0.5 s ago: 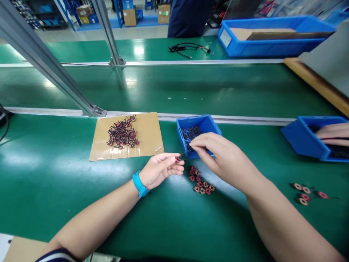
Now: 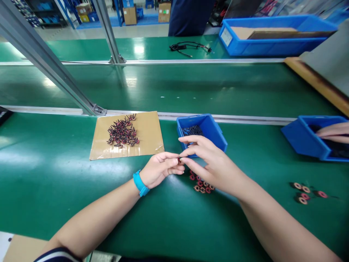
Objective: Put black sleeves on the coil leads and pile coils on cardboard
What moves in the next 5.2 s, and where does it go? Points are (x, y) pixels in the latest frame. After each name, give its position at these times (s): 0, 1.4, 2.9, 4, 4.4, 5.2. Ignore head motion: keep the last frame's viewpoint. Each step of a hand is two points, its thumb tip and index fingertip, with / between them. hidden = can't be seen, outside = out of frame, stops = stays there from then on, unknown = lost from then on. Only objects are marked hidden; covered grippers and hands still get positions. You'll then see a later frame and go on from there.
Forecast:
red wire-wound ring coil: hidden hidden (175, 162) (181, 153) stops
short black sleeves: hidden hidden (199, 131) (198, 137) (193, 145) (189, 147)
left hand: (179, 160)/(180, 158) (125, 150)/(114, 150) (186, 166)/(188, 162) (180, 153)/(179, 148) (178, 152)/(180, 151) (178, 151)/(180, 150)
right hand: (185, 159)/(182, 158) (192, 135)/(187, 139) (203, 132)/(198, 133) (198, 136)/(202, 136) (194, 146)/(196, 146) (192, 148)/(192, 148)

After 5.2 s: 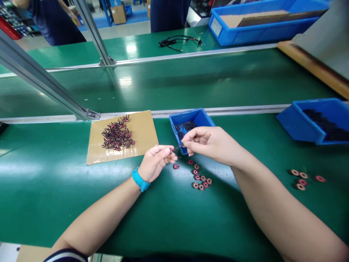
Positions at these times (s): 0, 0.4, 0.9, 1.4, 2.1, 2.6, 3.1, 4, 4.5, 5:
red wire-wound ring coil: (171, 151) (174, 151) (175, 149) (173, 148) (176, 149) (175, 151) (175, 152) (115, 153) hidden hidden
red wire-wound ring coil: (176, 167) (176, 167) (176, 167) (176, 167) (176, 167) (176, 167) (176, 167) (176, 167) (177, 168) (169, 155)
short black sleeves: (181, 145) (179, 147) (180, 146) (172, 143) (177, 146) (176, 146) (177, 149) hidden hidden hidden
left hand: (170, 150)/(173, 149) (173, 151)/(174, 148) (176, 153)/(175, 146) (173, 150)/(173, 146) (175, 154)/(173, 147) (178, 156)/(174, 149) (178, 157)/(173, 149) (123, 150)/(113, 154) (181, 173)/(180, 165) (174, 161)/(171, 152)
right hand: (184, 145)/(184, 145) (183, 148)/(184, 147) (184, 144)/(176, 134) (191, 140)/(179, 129) (181, 148)/(171, 130) (180, 146)/(179, 147) (186, 138)/(183, 137) (185, 136)/(185, 138) (187, 133)/(190, 135) (186, 128)/(188, 126)

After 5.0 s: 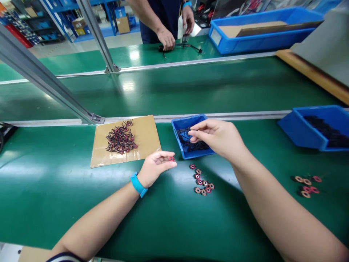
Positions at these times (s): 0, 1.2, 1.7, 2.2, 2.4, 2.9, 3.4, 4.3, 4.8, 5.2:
short black sleeve: (189, 134) (174, 151) (174, 153) (174, 152) (174, 153) (174, 155) (171, 154) (171, 153) hidden hidden
short black sleeve: hidden hidden hidden hidden hidden hidden hidden (187, 139) (174, 145) (173, 148)
left hand: (176, 165)/(173, 156) (178, 171)/(178, 162) (179, 171)/(179, 162) (178, 170)/(179, 162) (179, 170)/(179, 162) (177, 168)/(174, 157) (174, 163)/(164, 153) (170, 156)/(170, 153) (172, 160)/(174, 155) (172, 159)/(174, 155)
right hand: (188, 133)/(190, 131) (173, 148)/(171, 148) (174, 151)/(171, 151) (174, 150)/(171, 150) (174, 150)/(171, 150) (172, 152)/(172, 151) (174, 152)/(168, 142) (189, 137)/(185, 139) (175, 142)/(177, 141) (173, 144)/(174, 144)

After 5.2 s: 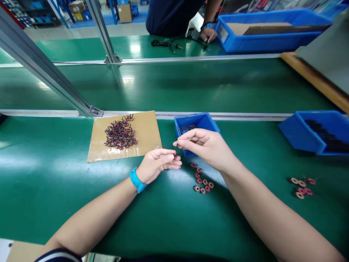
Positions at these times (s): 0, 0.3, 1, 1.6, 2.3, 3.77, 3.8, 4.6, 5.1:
red wire-wound ring coil: (175, 156) (178, 159) (172, 152) (170, 155) (171, 154) (171, 153) (171, 153) (171, 152) (170, 150)
short black sleeve: (177, 146) (176, 150) (181, 147) (171, 151) (172, 150) (172, 149) (172, 149) (172, 148) (172, 147)
right hand: (177, 141)/(178, 141) (176, 148)/(176, 143) (183, 148)/(183, 151) (174, 150)/(170, 152) (177, 149)/(173, 152) stops

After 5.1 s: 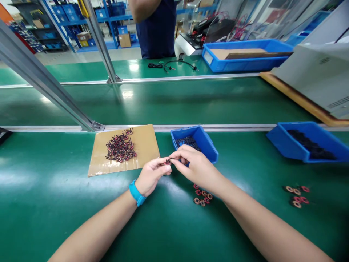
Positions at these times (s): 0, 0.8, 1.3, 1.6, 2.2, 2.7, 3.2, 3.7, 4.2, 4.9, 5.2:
red wire-wound ring coil: (168, 162) (168, 161) (170, 163) (170, 165) (147, 172) (119, 166) hidden hidden hidden hidden hidden
copper-wound ring coil: (196, 201) (196, 201) (196, 201) (196, 201) (196, 201) (196, 201) (197, 200) (172, 161) stops
short black sleeve: hidden hidden hidden hidden hidden hidden (181, 143) (185, 140) (176, 148) stops
left hand: (172, 168)/(170, 161) (170, 166)/(170, 158) (172, 170)/(172, 161) (173, 171)/(172, 159) (149, 174)/(149, 168) (129, 165)/(116, 167) (201, 208)/(198, 197) (173, 165)/(171, 158) (169, 161)/(173, 158) (168, 159)/(174, 161) (168, 159)/(174, 162)
right hand: (173, 159)/(170, 162) (173, 161)/(167, 166) (178, 159)/(172, 160) (177, 157)/(173, 154) (186, 153)/(182, 145) (183, 158)/(183, 160) (186, 144)/(184, 145) (186, 140)/(187, 139) (178, 148)/(177, 147) (178, 148)/(177, 150) (177, 148)/(177, 150)

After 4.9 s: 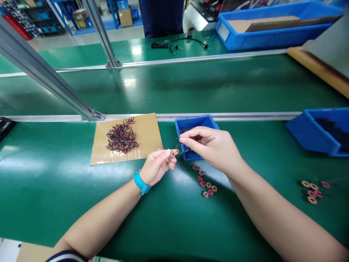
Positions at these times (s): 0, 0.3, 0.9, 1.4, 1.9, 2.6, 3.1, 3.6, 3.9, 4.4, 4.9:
short black sleeve: (178, 139) (178, 139) (178, 139) (177, 140) (177, 141) (178, 141) (177, 142) (175, 152) (175, 151) (172, 152) (174, 148)
left hand: (171, 150)/(177, 152) (171, 150)/(177, 153) (171, 151)/(178, 153) (171, 151)/(178, 153) (171, 151)/(176, 158) (170, 150)/(176, 156) (170, 150)/(175, 157) (173, 153)/(175, 160) (174, 152)/(176, 159) (175, 154)/(176, 159) (174, 152)/(176, 149)
right hand: (181, 138)/(181, 140) (181, 139)/(181, 140) (181, 138)/(181, 139) (181, 140)/(180, 142) (181, 140)/(180, 142) (180, 141)/(180, 142) (181, 142)/(180, 144) (179, 151)/(176, 153) (180, 149)/(177, 152) (179, 152)/(171, 157) (194, 144)/(185, 129)

